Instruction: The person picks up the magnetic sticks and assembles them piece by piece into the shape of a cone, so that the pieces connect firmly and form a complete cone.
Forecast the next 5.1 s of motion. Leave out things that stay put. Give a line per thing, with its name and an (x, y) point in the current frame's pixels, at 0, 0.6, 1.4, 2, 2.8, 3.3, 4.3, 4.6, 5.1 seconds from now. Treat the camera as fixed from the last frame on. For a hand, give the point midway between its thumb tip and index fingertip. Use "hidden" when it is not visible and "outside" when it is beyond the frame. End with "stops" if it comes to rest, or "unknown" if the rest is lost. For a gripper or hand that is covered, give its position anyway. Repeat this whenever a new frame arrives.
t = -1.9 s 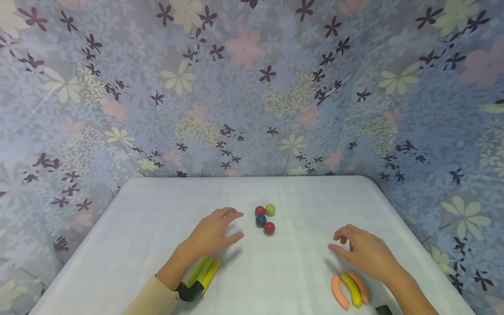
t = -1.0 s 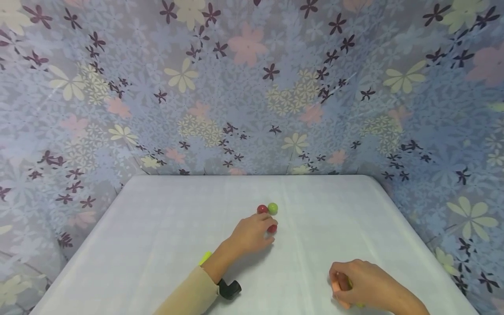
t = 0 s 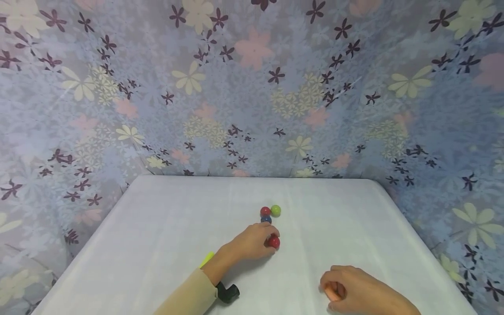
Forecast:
red magnetic ball: (274, 242) (283, 259) (286, 256) stops
peach curved magnetic stick: (332, 294) (322, 286) (302, 270) (300, 274) (292, 277) (288, 279) stops
yellow curved magnetic stick: (361, 294) (361, 294) (361, 294) (361, 294) (361, 294) (361, 294) (361, 297) (359, 297) (350, 289)
left hand: (283, 244) (291, 259) (294, 257) stops
right hand: (335, 300) (321, 287) (309, 273) (306, 275) (297, 277) (320, 263) (352, 283) (349, 282) (343, 282)

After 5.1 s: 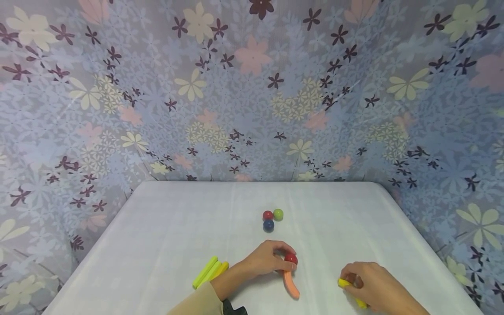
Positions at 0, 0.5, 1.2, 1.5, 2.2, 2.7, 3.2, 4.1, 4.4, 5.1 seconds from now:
red magnetic ball: (291, 260) (292, 261) (291, 260) (292, 260) (292, 260) (292, 260) (287, 255) (280, 256) (279, 255) (272, 248)
peach curved magnetic stick: (290, 285) (290, 286) (289, 286) (289, 285) (289, 286) (289, 285) (287, 281) (281, 283) (280, 283) (272, 273)
yellow curved magnetic stick: (352, 290) (337, 270) (319, 259) (313, 258) (308, 257) (310, 259) (304, 254) (295, 254) (295, 255) (290, 250)
left hand: (300, 259) (301, 260) (301, 260) (302, 260) (303, 261) (303, 260) (302, 256) (298, 255) (297, 254) (291, 250)
right hand: (346, 285) (333, 267) (318, 258) (313, 258) (308, 258) (314, 264) (312, 258) (301, 256) (305, 252) (301, 236)

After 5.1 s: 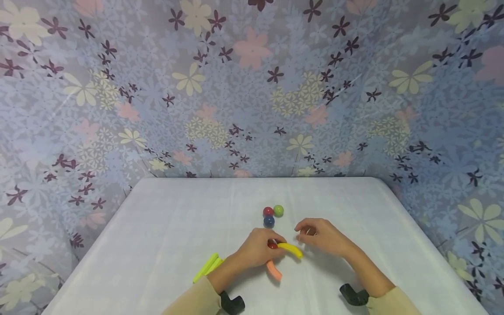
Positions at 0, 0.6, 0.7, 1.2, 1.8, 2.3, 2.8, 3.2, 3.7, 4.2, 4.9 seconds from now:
red magnetic ball: (272, 245) (263, 239) (262, 239) (259, 238) (259, 237) (259, 236) (259, 235) (260, 236) (260, 239) (259, 243) (256, 247)
peach curved magnetic stick: (272, 270) (261, 262) (261, 262) (258, 261) (259, 261) (261, 259) (263, 259) stops
yellow curved magnetic stick: (291, 249) (280, 243) (280, 243) (277, 243) (276, 242) (275, 239) stops
blue magnetic ball: (269, 221) (269, 221) (269, 221) (269, 221) (278, 227) (292, 235) (291, 245) (289, 244) (290, 241) stops
left hand: (292, 247) (282, 242) (282, 243) (278, 241) (278, 240) (277, 239) (275, 237) (274, 236) (277, 232) (277, 252) (273, 258)
right hand: (302, 233) (287, 224) (285, 223) (276, 222) (284, 226) (297, 234) (298, 244) (295, 244) (295, 240) (295, 239) (292, 222)

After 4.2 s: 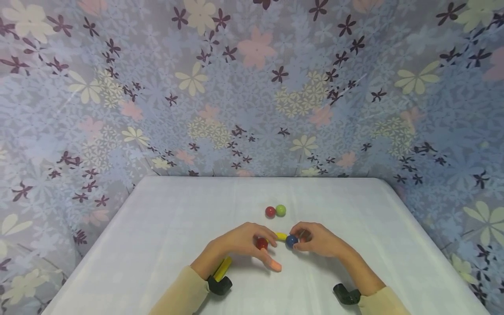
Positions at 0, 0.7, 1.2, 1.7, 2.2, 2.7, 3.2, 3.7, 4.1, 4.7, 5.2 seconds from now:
green magnetic ball: (281, 211) (281, 211) (281, 211) (283, 213) (288, 218) (292, 227) (294, 241) (292, 262) (289, 264) stops
right hand: (297, 240) (294, 223) (289, 207) (288, 212) (292, 217) (297, 226) (300, 242) (298, 262) (295, 265) (305, 254) (330, 249)

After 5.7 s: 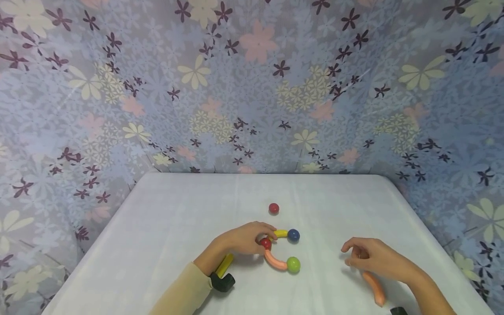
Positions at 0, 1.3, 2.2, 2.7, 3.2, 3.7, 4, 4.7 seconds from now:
peach curved magnetic stick: (376, 287) (359, 269) (329, 248) (317, 246) (311, 248) (308, 250) (306, 251) (302, 254)
left hand: (278, 245) (282, 234) stops
right hand: (349, 254) (354, 258) (324, 239) (312, 238) (307, 241) (304, 240) stops

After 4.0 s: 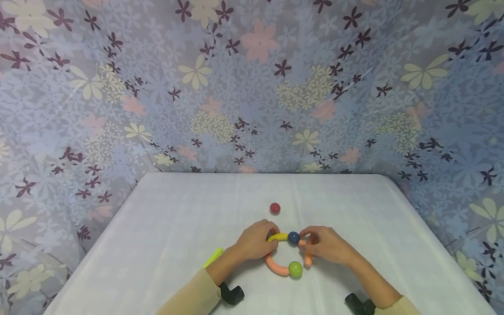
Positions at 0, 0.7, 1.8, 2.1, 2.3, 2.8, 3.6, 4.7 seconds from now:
left hand: (283, 237) (284, 237) (282, 236) (283, 235) (282, 233) (260, 223) (224, 254) (223, 244)

